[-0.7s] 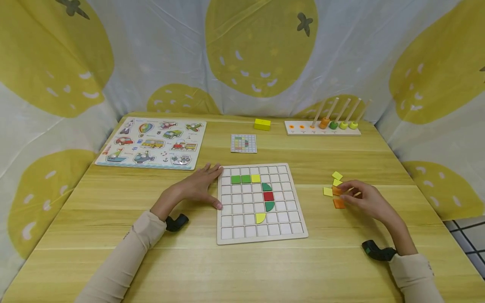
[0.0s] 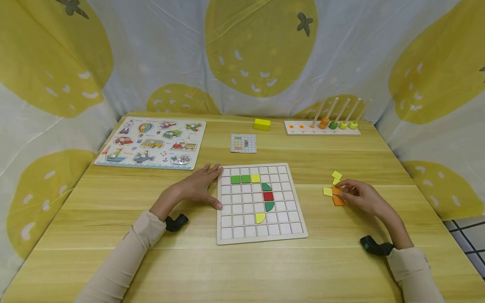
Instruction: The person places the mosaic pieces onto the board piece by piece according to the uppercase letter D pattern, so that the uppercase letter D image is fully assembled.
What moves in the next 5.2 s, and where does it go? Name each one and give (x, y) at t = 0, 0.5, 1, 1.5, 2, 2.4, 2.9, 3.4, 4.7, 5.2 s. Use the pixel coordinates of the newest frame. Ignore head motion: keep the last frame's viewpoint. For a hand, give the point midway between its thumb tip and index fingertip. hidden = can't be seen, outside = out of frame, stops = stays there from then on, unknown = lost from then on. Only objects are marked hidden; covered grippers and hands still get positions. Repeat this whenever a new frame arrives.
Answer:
orange square tile: (336, 191) (336, 191) (336, 192) (336, 192) (337, 187) (334, 185) (317, 181) (298, 186) (267, 195) (262, 199)
right hand: (334, 192) (333, 194) (332, 193) (334, 194) (334, 189) (332, 186) (315, 182) (297, 188) (265, 197) (259, 201)

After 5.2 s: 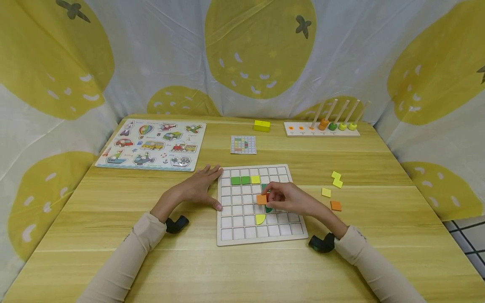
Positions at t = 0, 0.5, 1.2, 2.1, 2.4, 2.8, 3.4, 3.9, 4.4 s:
orange square tile: (261, 199) (256, 206) (252, 216) (249, 220) stops
right hand: (259, 202) (253, 209) (250, 218) (247, 223) (246, 223) (247, 223) (255, 217) (279, 208) (307, 201)

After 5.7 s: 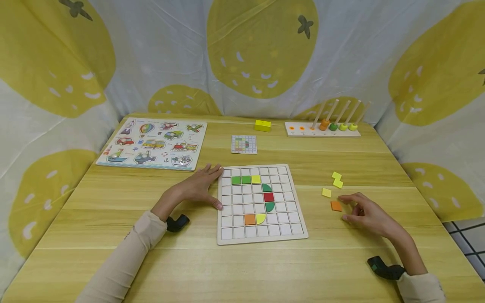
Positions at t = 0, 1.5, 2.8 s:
orange square tile: (336, 206) (336, 205) (311, 189)
right hand: (337, 208) (336, 208) (310, 190)

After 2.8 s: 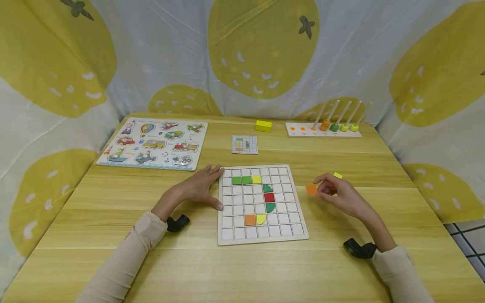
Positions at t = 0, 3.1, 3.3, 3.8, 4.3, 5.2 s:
orange square tile: (311, 189) (245, 213) (243, 215) (240, 219) stops
right hand: (311, 191) (243, 216) (241, 217) (239, 220) (237, 222) (240, 219)

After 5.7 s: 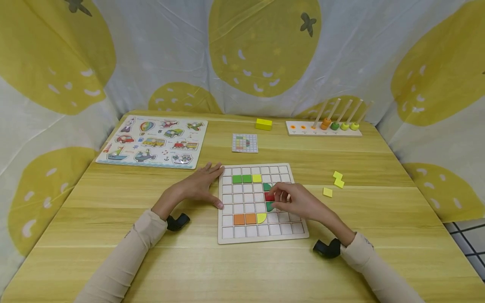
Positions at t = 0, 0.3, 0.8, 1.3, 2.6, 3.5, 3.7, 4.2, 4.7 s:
yellow square tile: (327, 192) hidden hidden hidden (328, 193) (327, 190) (324, 190) (318, 188) (305, 185)
right hand: (266, 203) (285, 194) (303, 189) (315, 187) (326, 195) (326, 192) (324, 192) (317, 189) (305, 187)

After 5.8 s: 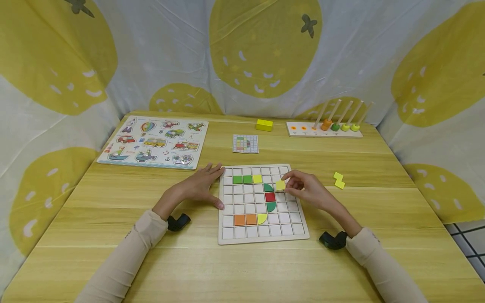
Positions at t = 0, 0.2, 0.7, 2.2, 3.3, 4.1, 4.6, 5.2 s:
yellow square tile: (280, 185) (276, 185) (265, 190) (239, 204) stops
right hand: (279, 187) (275, 187) (264, 191) (237, 206) (237, 210) (247, 205) (280, 186) (330, 171)

